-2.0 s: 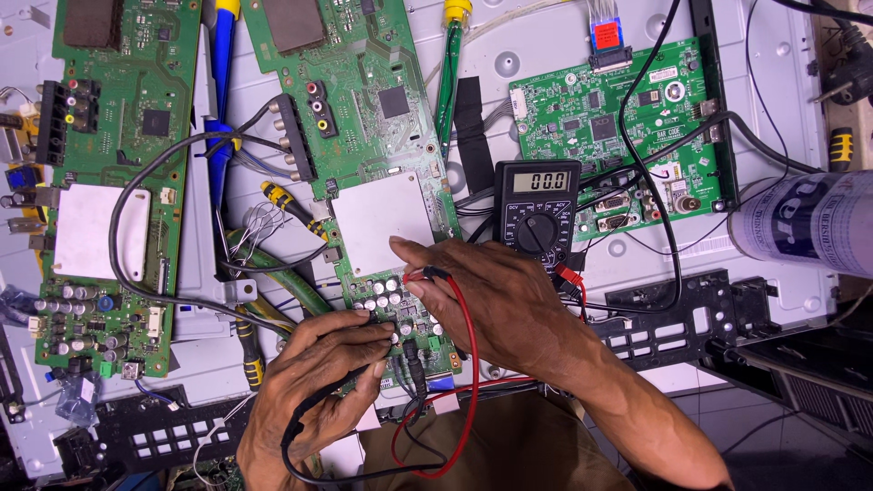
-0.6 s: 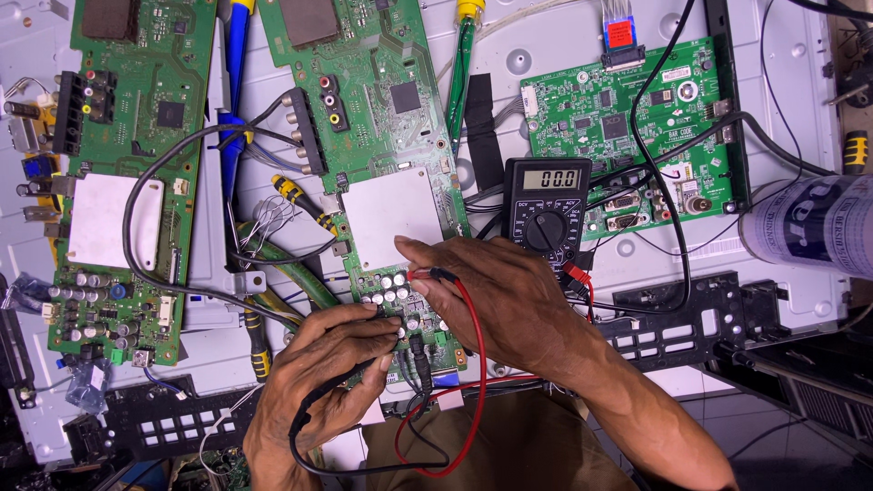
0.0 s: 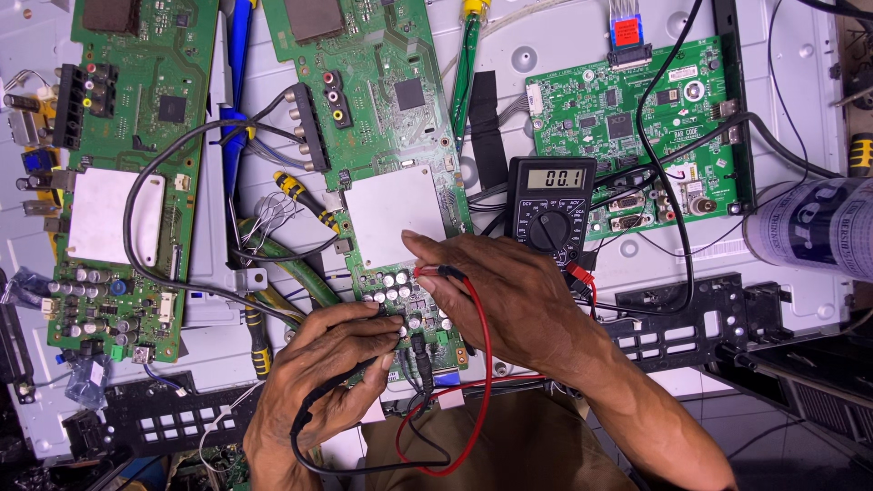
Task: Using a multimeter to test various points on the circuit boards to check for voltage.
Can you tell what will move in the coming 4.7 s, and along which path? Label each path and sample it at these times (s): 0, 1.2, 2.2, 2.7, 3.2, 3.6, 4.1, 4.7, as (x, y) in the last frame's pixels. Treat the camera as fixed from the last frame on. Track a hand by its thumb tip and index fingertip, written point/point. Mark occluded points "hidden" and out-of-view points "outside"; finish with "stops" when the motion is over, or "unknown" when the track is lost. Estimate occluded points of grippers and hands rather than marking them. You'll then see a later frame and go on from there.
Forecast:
red multimeter probe: (432, 271) (432, 270) (433, 270) (432, 267) (431, 265) (432, 267) (430, 269) (441, 288)
right hand: (428, 280)/(412, 240) (428, 281)/(411, 239) (430, 281)/(415, 244) (427, 277)/(412, 236) (423, 277)/(410, 232) (426, 279)/(411, 238) (427, 280)/(409, 244) (428, 290)/(411, 260)

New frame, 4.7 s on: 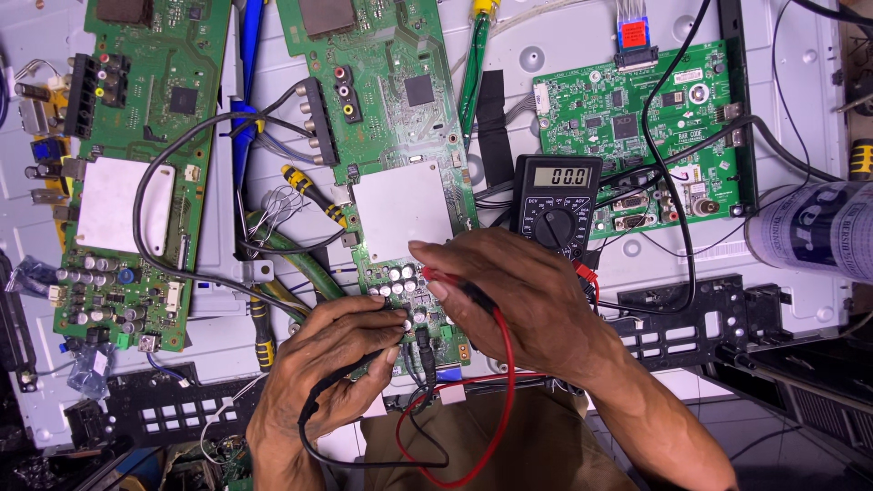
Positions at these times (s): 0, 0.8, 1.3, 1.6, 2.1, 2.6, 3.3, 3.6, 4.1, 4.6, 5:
red multimeter probe: (449, 281) (319, 345) (290, 379) (316, 392) (402, 470) (462, 439) (430, 330) (411, 329) (341, 304) (368, 331) (370, 330)
black multimeter probe: (370, 359) (341, 316) (313, 336) hidden hidden hidden hidden hidden hidden hidden hidden
black digital multimeter: (555, 215) (555, 215) (555, 215) (555, 215) (555, 215) (555, 215) (555, 215) (555, 215) (584, 192) (584, 195) (636, 218)
left hand: (391, 351)/(399, 342) (325, 364)/(357, 313) (339, 389)/(337, 341) (357, 401)/(359, 348) (385, 462)/(403, 444) (425, 451)/(446, 413) (408, 369)/(409, 324) (387, 360)/(382, 325) (351, 343)/(358, 310) (372, 340)/(343, 279) (401, 347)/(349, 265)
right hand: (436, 284)/(420, 253) (413, 350)/(338, 314) (362, 382)/(313, 336) (386, 371)/(333, 338) (412, 459)/(382, 411) (457, 459)/(429, 437) (604, 351)/(611, 318) (527, 299)/(585, 262) (525, 261)/(575, 184) (498, 243)/(517, 249) (567, 269)/(573, 267)

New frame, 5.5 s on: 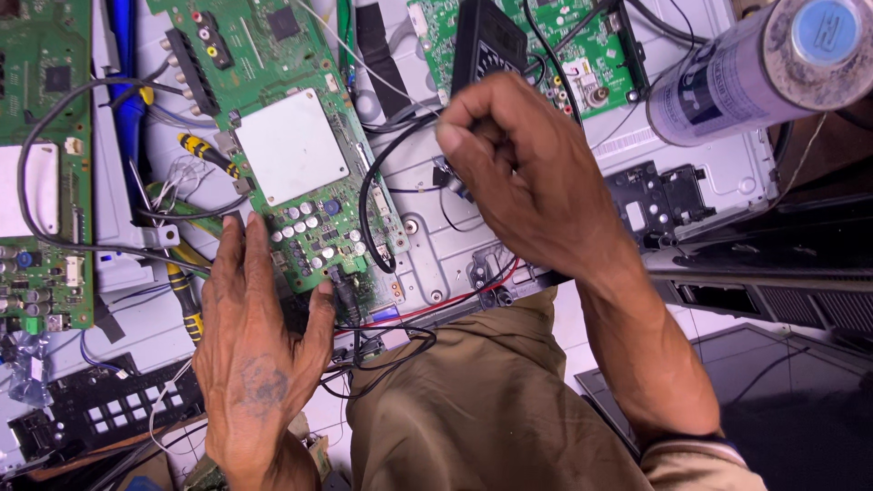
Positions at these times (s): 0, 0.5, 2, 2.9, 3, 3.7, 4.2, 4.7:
red multimeter probe: (249, 240) (236, 223) stops
black digital multimeter: (488, 61) (497, 146) stops
small blue converter module with wires: (447, 177) (423, 193) (454, 193) (498, 200) (493, 218) (316, 114) (232, 154) outside
left hand: (323, 289)/(254, 217) (404, 286)/(364, 213) (432, 209)/(433, 178) (400, 206)/(409, 161) (414, 227)/(420, 169) (294, 296)/(379, 262) (437, 255)/(409, 177) (205, 284)/(324, 212)
right hand: (447, 130)/(454, 146) (390, 157)/(401, 160) (479, 171)/(442, 166) (481, 231)/(476, 201) (481, 239)/(474, 204) (296, 157)/(300, 50) (230, 199)/(252, 11) outside

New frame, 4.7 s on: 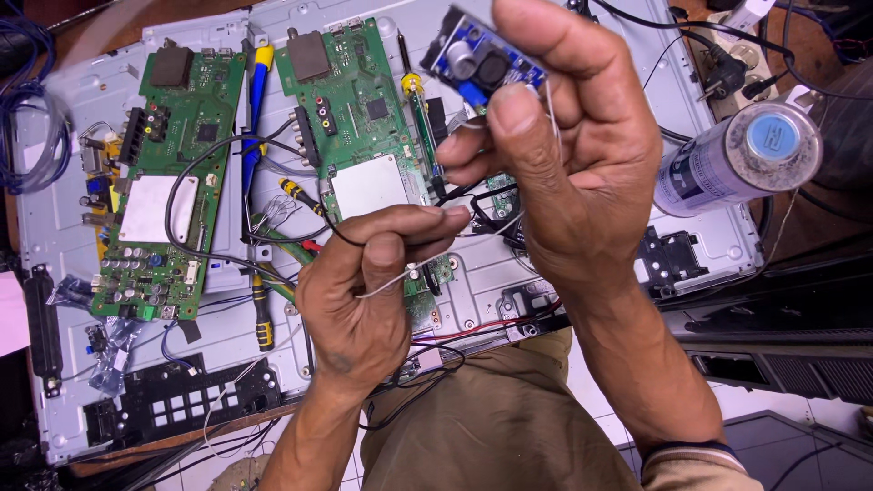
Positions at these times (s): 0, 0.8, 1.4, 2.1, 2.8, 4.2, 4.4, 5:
small blue converter module with wires: (484, 63) (608, 77) (481, 116) (476, 158) (494, 157) (738, 146) (778, 176) (482, 130)
left hand: (388, 244)/(435, 222) (441, 195)/(447, 184) (409, 163)/(423, 151) (376, 174)/(387, 173) (404, 215)/(398, 185) (565, 327)/(491, 159) (622, 334)/(577, 228) (544, 373)/(540, 363)
right hand: (505, 96)/(512, 25) (631, 81)/(651, 41) (503, 109)/(481, 94) (495, 149)/(477, 131) (500, 171)/(491, 133) (776, 203)/(779, 104) (824, 248)/(862, 106) (486, 154)/(513, 78)

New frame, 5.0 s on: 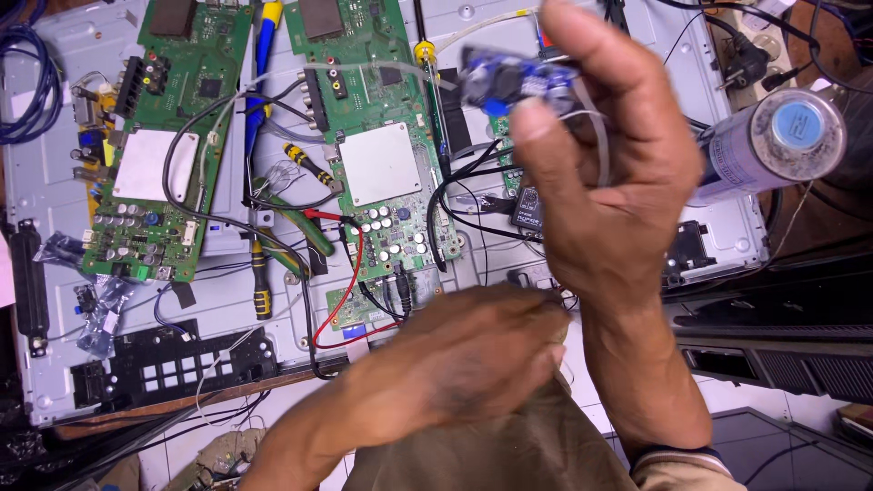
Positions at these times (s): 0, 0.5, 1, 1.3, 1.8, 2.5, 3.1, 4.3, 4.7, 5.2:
small blue converter module with wires: (517, 82) (377, 177) (359, 188) (348, 199) (347, 179) (352, 177) (362, 164) (368, 157) (362, 151) (362, 151)
left hand: (554, 349)/(549, 339) (360, 198)/(354, 148) (353, 212)/(353, 172) (357, 223)/(361, 178) (348, 196)/(347, 165) (364, 204)/(297, 101) (313, 217)/(270, 86) (332, 168)/(340, 181) (334, 165)/(341, 177) (339, 175)/(340, 154)
right hand: (522, 106)/(555, 26) (393, 192)/(381, 156) (388, 191)/(363, 170) (378, 167)/(370, 168) (377, 175)/(369, 165) (382, 161)/(384, 169) (398, 147)/(395, 154) (401, 145)/(385, 137) (381, 156)/(371, 132) (383, 157)/(387, 145)

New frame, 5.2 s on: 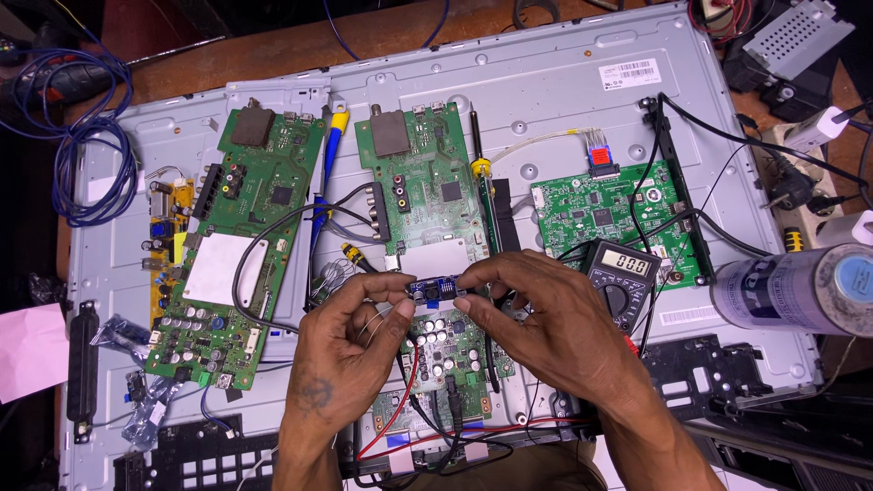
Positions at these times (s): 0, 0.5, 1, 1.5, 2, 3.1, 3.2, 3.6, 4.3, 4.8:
small blue converter module with wires: (435, 289) (442, 255) (441, 215) (442, 215) (443, 220) (443, 215) (443, 215) (443, 215) (441, 222) (443, 226)
left hand: (410, 308)/(410, 283) (425, 275)/(418, 254) (423, 235)/(426, 217) (423, 236)/(425, 215) (421, 245)/(426, 219) (408, 256)/(409, 221) (407, 259)/(408, 222) (397, 253)/(393, 220) (426, 245)/(417, 218) (427, 241)/(421, 220)
right hand: (462, 307)/(462, 289) (469, 263)/(468, 255) (468, 212)/(465, 213) (467, 215)/(461, 211) (465, 220)/(462, 212) (495, 237)/(486, 203) (503, 240)/(495, 209) (489, 236)/(486, 215) (454, 235)/(449, 212) (438, 260)/(447, 214)

